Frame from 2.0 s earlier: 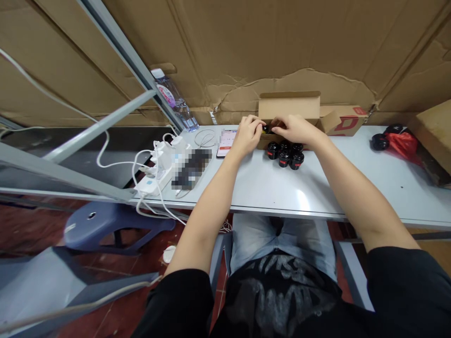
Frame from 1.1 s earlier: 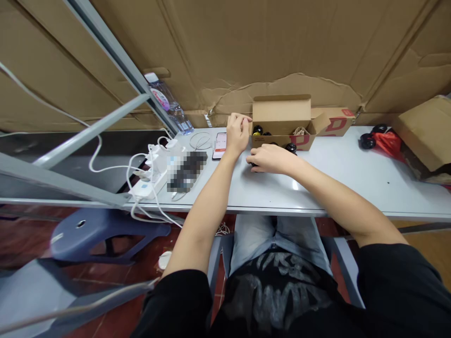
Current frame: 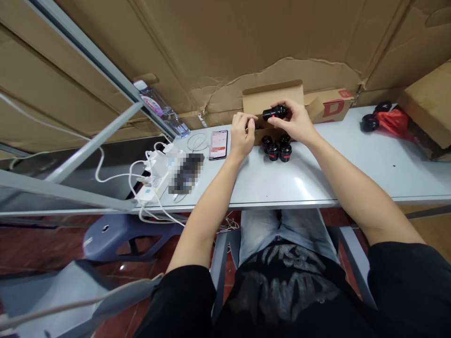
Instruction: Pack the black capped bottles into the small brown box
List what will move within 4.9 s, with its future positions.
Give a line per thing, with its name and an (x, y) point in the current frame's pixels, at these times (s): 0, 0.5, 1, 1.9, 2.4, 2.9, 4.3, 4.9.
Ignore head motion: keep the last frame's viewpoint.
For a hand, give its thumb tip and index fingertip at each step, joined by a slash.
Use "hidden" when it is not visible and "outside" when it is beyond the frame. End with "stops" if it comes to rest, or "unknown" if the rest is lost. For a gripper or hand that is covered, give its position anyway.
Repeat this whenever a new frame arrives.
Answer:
black capped bottle: (275, 113) (272, 117) (268, 118) (264, 118) (268, 118) (256, 119) hidden (259, 123)
black capped bottle: (266, 142) (266, 142) (266, 142) (266, 142) (266, 142) (266, 142) (271, 143) (255, 152)
left hand: (252, 119)/(256, 122) (245, 117)/(249, 115) (260, 124)/(259, 118) (257, 121)/(258, 117) (257, 115)/(259, 112) (259, 118)/(261, 110) (260, 144)/(268, 138) (253, 152)/(255, 148)
right hand: (265, 121)/(268, 109) (265, 126)/(266, 112) (263, 121)/(263, 114) (262, 124)/(263, 115) (261, 127)/(264, 114) (284, 111)/(278, 112) (279, 117)/(276, 121) (280, 119)/(276, 123)

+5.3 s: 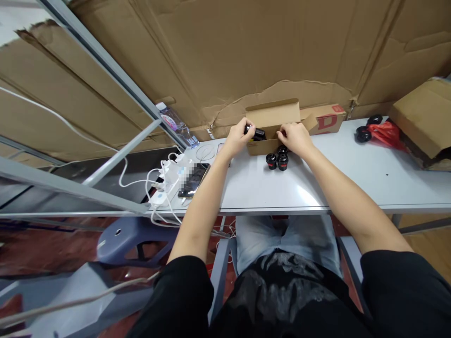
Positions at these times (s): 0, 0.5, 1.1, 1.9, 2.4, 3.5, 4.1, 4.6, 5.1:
black capped bottle: (255, 133) (250, 130) (258, 136) (255, 135) (256, 130) (247, 129) (249, 129) (256, 131) (259, 127)
left hand: (256, 126)/(251, 131) (245, 126)/(249, 128) (258, 131)/(258, 132) (252, 132)/(253, 130) (259, 135)/(255, 126) (247, 128)/(247, 122) (248, 128)/(246, 124) (258, 132)/(255, 126) (256, 130)/(253, 121)
right hand: (279, 133)/(279, 137) (281, 132)/(283, 139) (288, 128)/(292, 134) (284, 131)/(289, 136) (282, 130)/(286, 137) (282, 132)/(283, 137) (282, 131)/(283, 135) (267, 141)/(259, 118) (263, 132)/(255, 121)

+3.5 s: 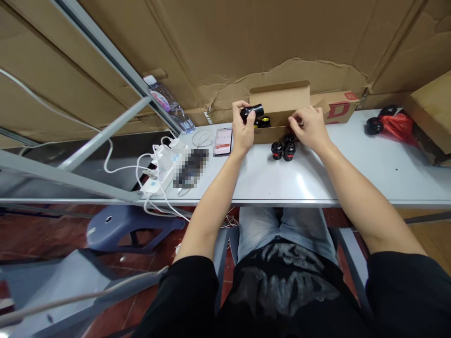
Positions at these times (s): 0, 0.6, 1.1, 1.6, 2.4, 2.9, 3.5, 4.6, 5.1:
black capped bottle: (252, 113) (254, 113) (262, 116) (266, 111) (277, 119) (276, 120) hidden hidden (275, 121)
black capped bottle: (277, 150) (277, 150) (277, 150) (277, 150) (277, 150) (277, 150) (277, 150) (263, 118) (249, 113)
left hand: (253, 111)/(252, 105) (254, 112)/(251, 107) (265, 117)/(260, 110) (263, 115)/(258, 104) (253, 123)/(257, 119) (256, 122)/(260, 119) (275, 129)/(272, 126) (268, 121)/(265, 108) (250, 111)/(249, 106)
right hand: (290, 119)/(290, 124) (290, 117)/(290, 122) (273, 128)/(266, 100) (269, 118)/(261, 104) (281, 126)/(278, 117) (281, 128)/(279, 120) (283, 117)/(282, 117) (286, 122)/(278, 119) (286, 115)/(286, 117)

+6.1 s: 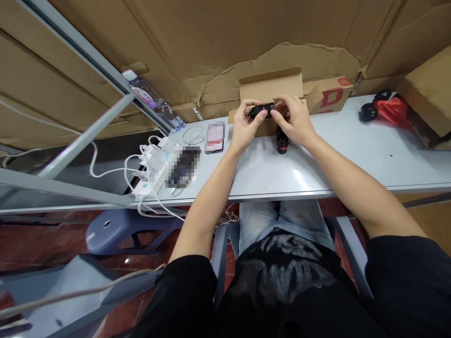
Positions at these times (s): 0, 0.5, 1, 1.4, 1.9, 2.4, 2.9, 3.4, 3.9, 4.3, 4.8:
black capped bottle: (261, 111) (265, 114) (266, 111) (266, 113) (267, 113) (268, 112) (268, 113) (265, 114) (267, 112) (275, 108) hidden
left hand: (261, 117)/(259, 105) (266, 121)/(264, 103) (267, 119)/(268, 108) (272, 120)/(268, 107) (270, 120)/(269, 110) (274, 121)/(266, 106) (269, 125)/(267, 109) (272, 124)/(266, 112) (268, 121)/(262, 107) (238, 101)/(239, 108) (250, 111)/(248, 114)
right hand: (271, 112)/(270, 103) (270, 112)/(268, 105) (269, 111)/(267, 104) (271, 112)/(269, 105) (270, 113)/(267, 104) (270, 112)/(267, 103) (266, 114)/(264, 102) (267, 116)/(263, 102) (267, 113)/(267, 96) (274, 109)/(272, 108) (274, 113)/(272, 121)

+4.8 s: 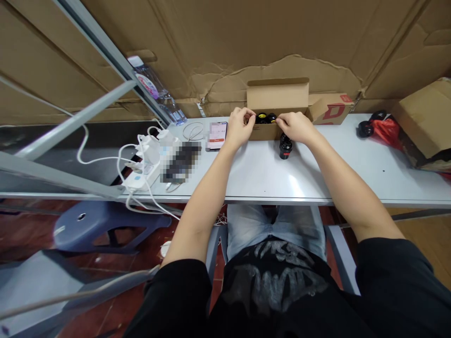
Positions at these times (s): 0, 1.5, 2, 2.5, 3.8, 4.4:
black capped bottle: (285, 149) (271, 131) (271, 115) stops
left hand: (256, 115)/(253, 117) (281, 133)/(277, 131) (268, 118)/(269, 104) (266, 119)/(267, 112) (273, 124)/(276, 106) (269, 122)/(273, 108)
right hand: (279, 120)/(275, 126) (286, 106)/(282, 115) (277, 117)/(274, 114) (275, 121)/(272, 112) (278, 118)/(275, 105) (272, 118)/(273, 106)

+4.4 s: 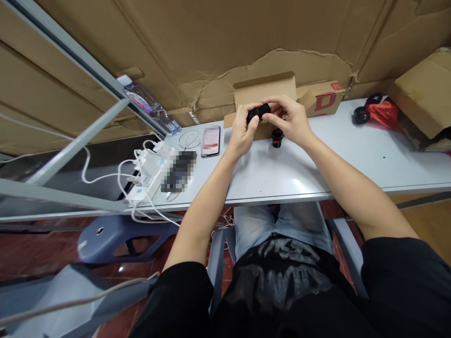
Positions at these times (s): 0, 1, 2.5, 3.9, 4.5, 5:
black capped bottle: (259, 113) (258, 109) hidden (280, 104) (275, 112) (277, 112)
left hand: (256, 121)/(260, 106) (255, 119)/(255, 102) (237, 104)/(241, 110) (270, 136)/(276, 132) (277, 145)/(277, 139) (278, 147)/(278, 139)

